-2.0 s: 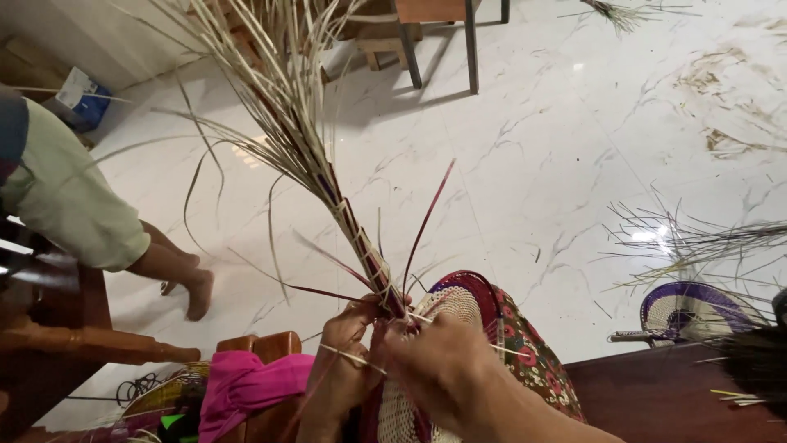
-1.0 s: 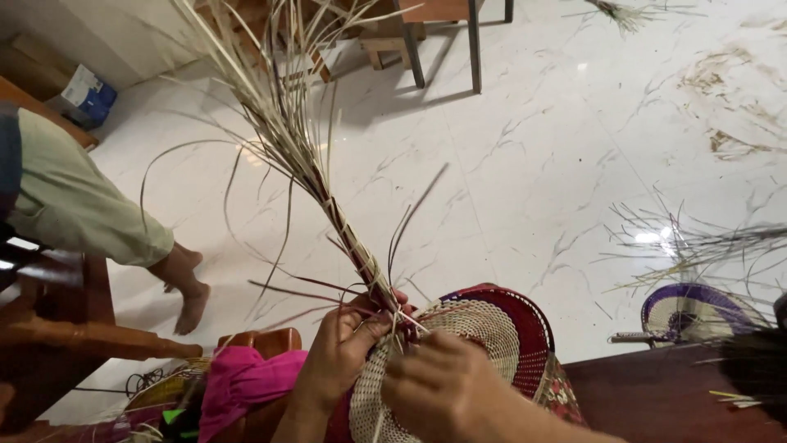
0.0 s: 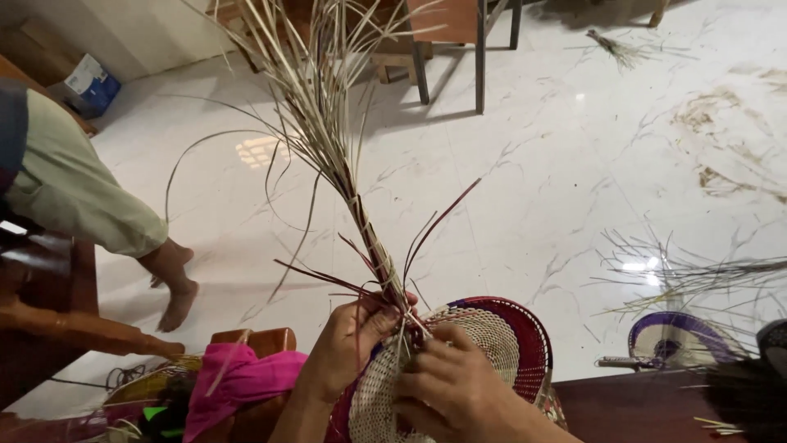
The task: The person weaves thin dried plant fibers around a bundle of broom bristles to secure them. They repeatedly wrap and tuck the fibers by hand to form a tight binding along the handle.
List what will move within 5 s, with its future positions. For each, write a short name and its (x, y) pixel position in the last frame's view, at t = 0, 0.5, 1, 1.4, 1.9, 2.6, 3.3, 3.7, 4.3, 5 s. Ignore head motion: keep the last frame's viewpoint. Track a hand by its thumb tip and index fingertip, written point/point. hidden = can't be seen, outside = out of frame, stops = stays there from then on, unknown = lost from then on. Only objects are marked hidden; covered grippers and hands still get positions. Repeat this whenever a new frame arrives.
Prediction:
woven maroon and cream fan with a long fiber bundle handle: (393, 293) (398, 293) (401, 290) (401, 294) (395, 283) (399, 299) (394, 317) (402, 328) (410, 330) (411, 301)
left hand: (397, 309)/(417, 301) (404, 315)/(420, 306) (400, 325)/(414, 314) (396, 323)/(406, 326) (401, 301)/(411, 286) (408, 321)/(413, 323) (395, 344)/(405, 333) (408, 362)/(424, 347) (420, 360)/(425, 331) (398, 328)/(405, 328)
right hand: (396, 386)/(395, 387) (415, 332)/(424, 325) (407, 337)/(405, 308) (409, 325)/(409, 326) (547, 270)/(507, 203) (425, 342)/(419, 345) (419, 343)/(406, 329) (433, 356)/(432, 354) (420, 305)/(420, 304) (416, 350)/(400, 328)

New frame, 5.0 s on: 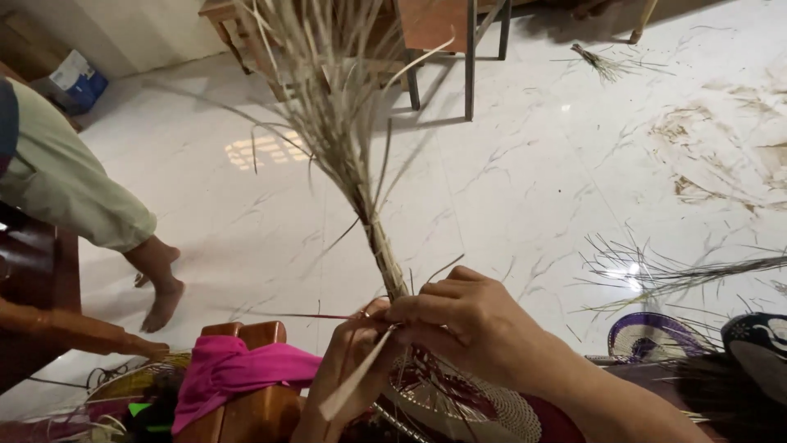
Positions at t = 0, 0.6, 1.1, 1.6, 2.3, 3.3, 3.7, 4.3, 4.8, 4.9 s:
woven maroon and cream fan with a long fiber bundle handle: (397, 290) (406, 309) (403, 299) (392, 293) (387, 301) (397, 309) (401, 306) (377, 310) (372, 316) (372, 315)
left hand: (385, 318)/(391, 319) (413, 327)/(414, 342) (410, 322)/(413, 319) (404, 317)/(398, 342) (397, 321)/(403, 327) (403, 326)/(414, 319) (406, 329)/(424, 323) (384, 336)/(399, 315) (383, 335)/(400, 327) (381, 333)/(402, 330)
right hand: (400, 332)/(386, 312) (424, 385)/(434, 377) (419, 347)/(436, 342) (423, 349)/(431, 320) (435, 372)/(432, 359) (421, 347)/(423, 335) (433, 349)/(433, 362) (422, 332)/(415, 333) (402, 381)/(396, 366) (400, 396)/(395, 368)

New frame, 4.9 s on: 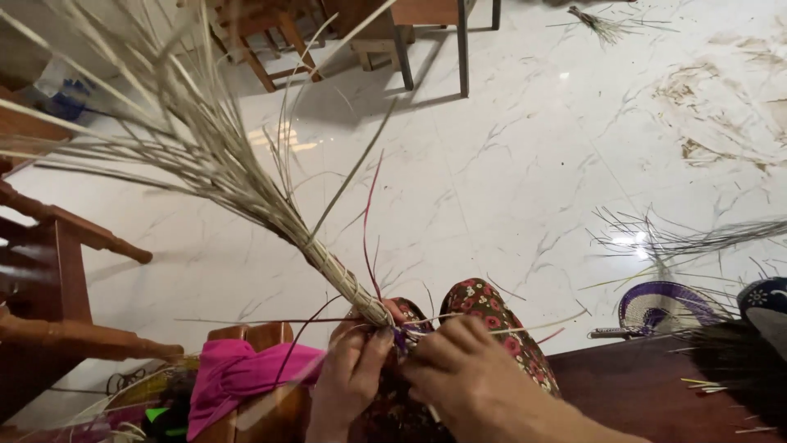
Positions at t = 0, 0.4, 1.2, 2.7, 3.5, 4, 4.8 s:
woven maroon and cream fan with a long fiber bundle handle: (373, 311) (351, 322) (377, 308) (380, 289) (396, 279) (381, 278) (379, 282)
left hand: (383, 329)/(405, 324) (376, 337)/(390, 327) (402, 331)/(403, 304) (390, 323)/(395, 293) (405, 308)/(415, 295) (389, 306)/(405, 282) (393, 310)/(404, 297)
right hand: (407, 392)/(400, 365) (406, 363)/(404, 348) (414, 336)/(416, 336) (403, 279)/(404, 275) (410, 320)/(398, 311) (397, 363)/(395, 363) (390, 328)/(384, 323)

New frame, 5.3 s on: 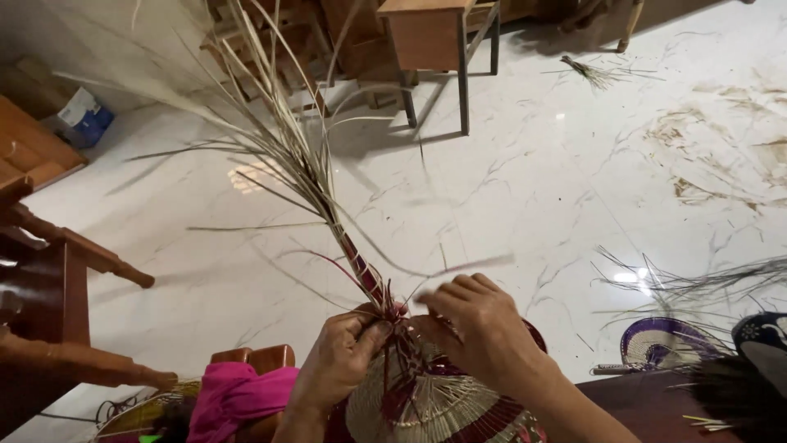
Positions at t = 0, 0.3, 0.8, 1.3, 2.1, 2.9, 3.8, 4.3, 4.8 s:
woven maroon and cream fan with a long fiber bundle handle: (382, 302) (388, 298) (390, 307) (398, 310) (404, 298) (404, 306) (399, 303) (407, 299) (412, 310)
left hand: (390, 329)/(401, 320) (396, 333)/(402, 341) (401, 331)/(411, 322) (397, 328)/(418, 319) (413, 327)/(411, 345) (406, 325)/(423, 317) (409, 332)/(419, 335) (416, 343)/(418, 329) (411, 339)/(418, 324)
right hand: (410, 325)/(421, 316) (400, 318)/(396, 310) (405, 390)/(405, 392) (427, 342)/(419, 321) (410, 334)/(414, 341) (430, 351)/(433, 337) (417, 341)/(419, 319) (423, 305)/(417, 305) (452, 336)/(435, 304)

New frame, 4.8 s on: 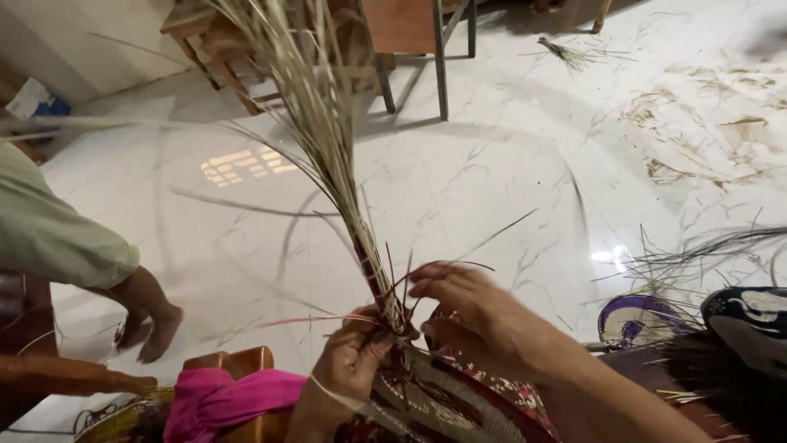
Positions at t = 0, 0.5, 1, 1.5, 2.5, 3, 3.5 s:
woven maroon and cream fan with a long fiber bundle handle: (390, 306) (392, 314) (397, 304) (405, 302) (401, 311) (347, 327) (343, 330)
left hand: (389, 336)/(397, 320) (397, 345)/(404, 328) (400, 352)/(396, 320) (395, 349)/(398, 337) (408, 337)/(399, 356) (356, 344)/(359, 325) (355, 353)/(359, 335)
right hand: (430, 332)/(412, 299) (423, 344)/(419, 339) (430, 314)/(428, 314) (412, 335)/(402, 330) (433, 391)/(420, 376) (380, 353)/(370, 331) (371, 367)/(373, 364)

